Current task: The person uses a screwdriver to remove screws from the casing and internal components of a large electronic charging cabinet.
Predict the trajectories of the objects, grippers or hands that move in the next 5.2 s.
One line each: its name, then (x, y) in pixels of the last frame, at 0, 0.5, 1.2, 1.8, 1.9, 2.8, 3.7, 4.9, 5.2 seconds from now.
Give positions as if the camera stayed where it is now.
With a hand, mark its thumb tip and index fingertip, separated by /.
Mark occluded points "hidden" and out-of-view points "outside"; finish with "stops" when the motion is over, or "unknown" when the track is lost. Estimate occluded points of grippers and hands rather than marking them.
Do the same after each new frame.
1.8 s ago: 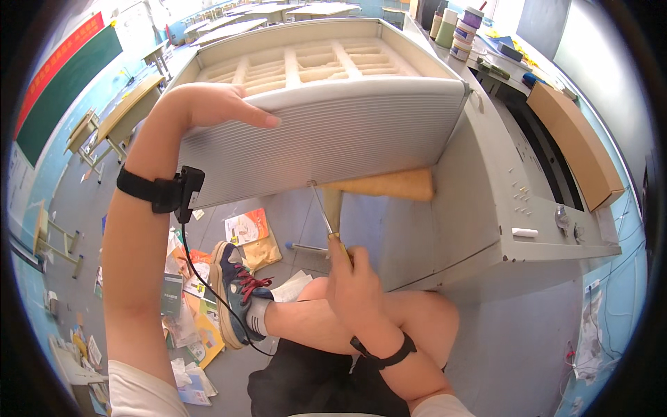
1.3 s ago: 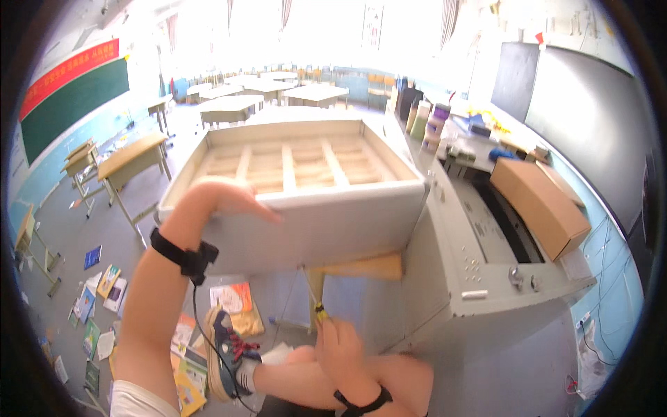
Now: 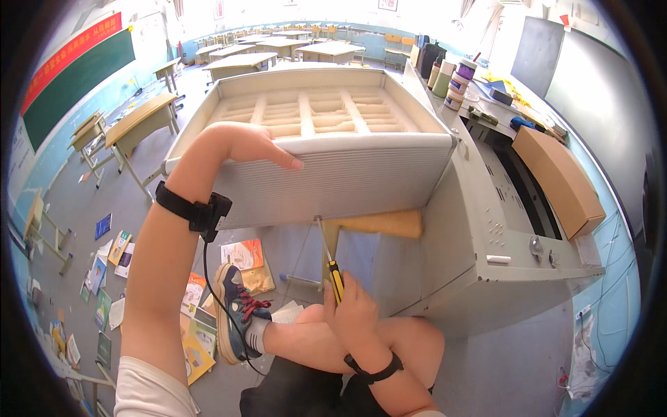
yellow and black screwdriver: (332, 266) (334, 266) (336, 265) (344, 266) (342, 267) (347, 268) (343, 267) (343, 266) (337, 266)
ribbed silver aluminium case: (313, 154) (311, 154) (313, 154) (318, 156) (316, 157) (314, 159) (312, 159) (306, 162) (287, 172)
left hand: (301, 170)/(268, 157) (296, 171)/(269, 151) (297, 172)/(270, 153) (305, 170)/(284, 150) (304, 172)/(278, 147) (306, 174)/(285, 150) (310, 166)/(288, 151) (306, 167)/(305, 150) (308, 147)/(292, 129)
right hand: (331, 284)/(342, 276) (330, 286)/(343, 293) (337, 287)/(342, 282) (346, 283)/(354, 269) (343, 283)/(347, 273) (356, 272)/(346, 278) (346, 272)/(341, 277) (342, 273)/(344, 270) (341, 274)/(344, 266)

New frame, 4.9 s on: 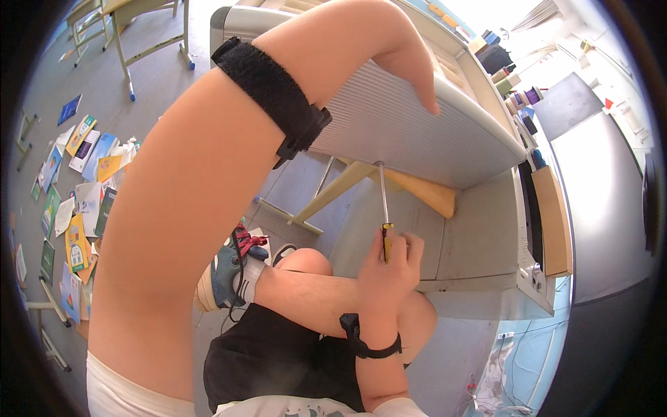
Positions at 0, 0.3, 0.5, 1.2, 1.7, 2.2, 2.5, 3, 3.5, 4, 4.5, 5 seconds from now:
yellow and black screwdriver: (387, 227) (384, 226) (388, 229) (380, 236) (377, 239) stops
ribbed silver aluminium case: (391, 99) (358, 98) stops
left hand: (435, 116)/(407, 89) (435, 94)/(405, 59) (432, 157)/(406, 160) (386, 178)/(383, 192) (383, 184)/(386, 196) (384, 189)/(377, 202) (384, 185)/(381, 202) (379, 186)/(381, 202) (380, 188)/(379, 200) (377, 181)/(382, 200) (377, 187)/(380, 200) (378, 188)/(384, 197)
right hand: (382, 234)/(388, 233) (384, 237)/(393, 229) (388, 242)/(396, 233) (401, 265)/(376, 262) (367, 284)/(355, 282) (353, 279)/(355, 269) (379, 279)/(357, 280) (384, 270)/(349, 267) (358, 279)/(354, 264) (370, 276)/(361, 261) (373, 261)/(353, 253) (361, 273)/(364, 254)

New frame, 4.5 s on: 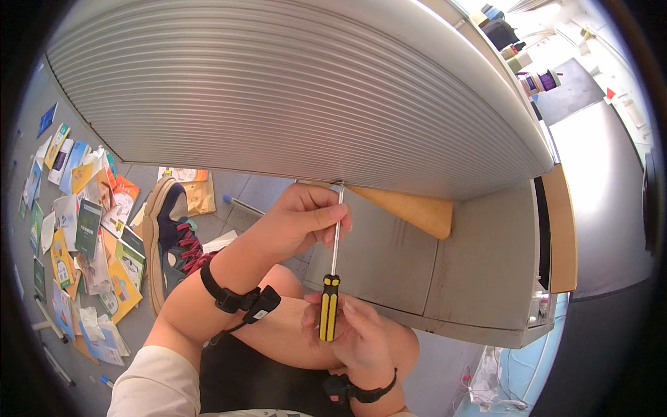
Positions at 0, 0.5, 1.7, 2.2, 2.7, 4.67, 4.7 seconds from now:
yellow and black screwdriver: (331, 279) (336, 279) (348, 276) (345, 277) (346, 283) (338, 280) (338, 280)
left hand: (341, 209)/(346, 225) (343, 212)/(353, 221) (295, 173)/(366, 190) stops
right hand: (336, 310)/(312, 296) (323, 319)/(329, 292) (350, 298)/(339, 286) (353, 297)/(335, 288) (350, 307)/(331, 290) (349, 301)/(326, 290) (348, 301)/(326, 289)

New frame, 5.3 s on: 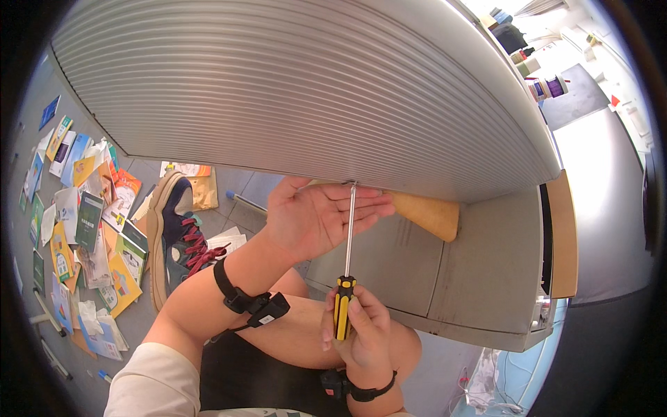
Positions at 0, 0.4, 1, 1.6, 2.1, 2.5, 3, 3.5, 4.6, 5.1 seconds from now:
yellow and black screwdriver: (346, 280) (344, 280) (339, 282) (343, 284) (343, 282) (353, 255) (279, 292) (206, 338) (404, 371) (554, 233)
left hand: (309, 171)/(375, 191) (309, 173)/(375, 192) (310, 171)/(376, 192) (310, 174)/(370, 193) (306, 175)/(368, 192) (308, 179)/(291, 220) (229, 251)/(264, 275) (176, 227)/(195, 236) (247, 258)/(275, 284) (237, 248)/(263, 262)
right hand: (357, 302)/(333, 291) (353, 297)/(330, 287) (350, 305)/(326, 293) (352, 305)/(325, 295) (351, 305)/(329, 293) (357, 270)/(352, 259) (274, 309)/(298, 272) (225, 337)/(225, 322) (389, 375)/(404, 367) (543, 252)/(542, 253)

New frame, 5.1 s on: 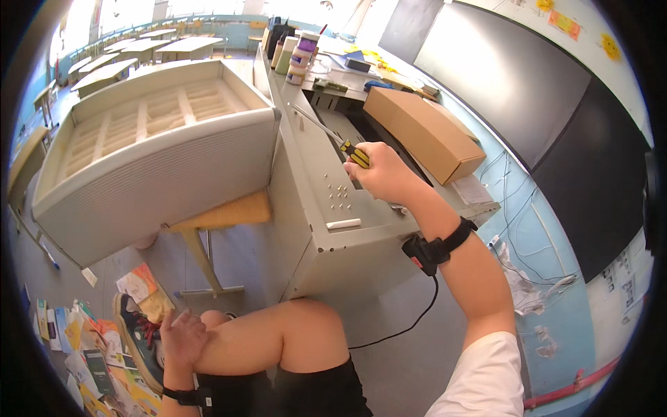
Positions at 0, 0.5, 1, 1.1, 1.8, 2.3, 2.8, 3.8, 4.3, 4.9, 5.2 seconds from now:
yellow and black screwdriver: (346, 146) (340, 158) (338, 158) (335, 157) (336, 164) (340, 159) (343, 166) (270, 326) (252, 302) (240, 319) (229, 336)
ribbed silver aluminium case: (162, 156) (162, 156) (162, 156) (162, 156) (162, 156) (162, 156) (162, 156) (162, 156) (155, 151) (87, 155) (38, 218)
left hand: (169, 309)/(187, 310) (174, 310)/(191, 310) (173, 309)/(191, 310) (173, 309)/(192, 309) (172, 308)/(190, 310) (171, 307)/(191, 309) (172, 307)/(190, 310) (147, 201)/(130, 153) (148, 165)/(115, 170) unknown
right hand: (347, 167)/(356, 167) (342, 176)/(351, 176) (338, 175)/(342, 172) (334, 175)/(338, 171) (338, 179)/(339, 175) (342, 178)/(350, 179) (346, 185)/(353, 186) (268, 344)/(276, 321) (251, 311)/(258, 300) (242, 327)/(245, 313) (234, 347)/(235, 328)

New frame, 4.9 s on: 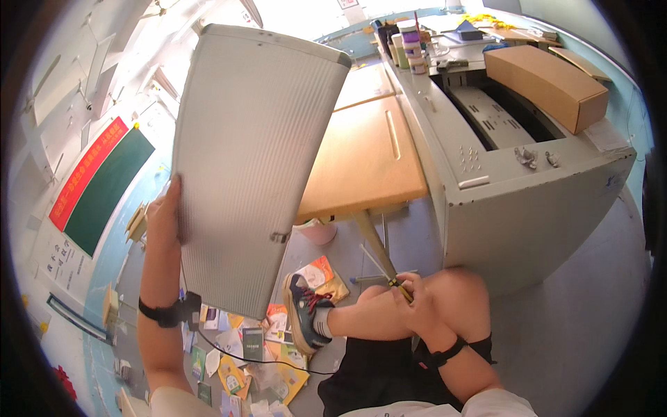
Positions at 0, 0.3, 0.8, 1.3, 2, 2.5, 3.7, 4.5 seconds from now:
yellow and black screwdriver: (394, 283) (379, 295) (390, 305) (402, 296) (378, 249) (385, 262) (297, 396) (298, 409)
ribbed silver aluminium case: (255, 167) (214, 213) (238, 257) (305, 262) (272, 276) (246, 290) (259, 296) (251, 299)
left hand: (177, 177)/(193, 194) (142, 248)/(164, 246) (128, 243)/(147, 251) (202, 215)/(195, 245) (214, 284)/(205, 236) (208, 361)/(191, 294) (242, 333)/(224, 294) (250, 355)/(228, 325)
right hand: (394, 290)/(399, 278) (381, 304)/(385, 287) (389, 318)/(393, 300) (391, 305)/(397, 276) (369, 261)/(378, 232) (381, 276)/(388, 251) (306, 395)/(275, 386) (309, 414)/outside

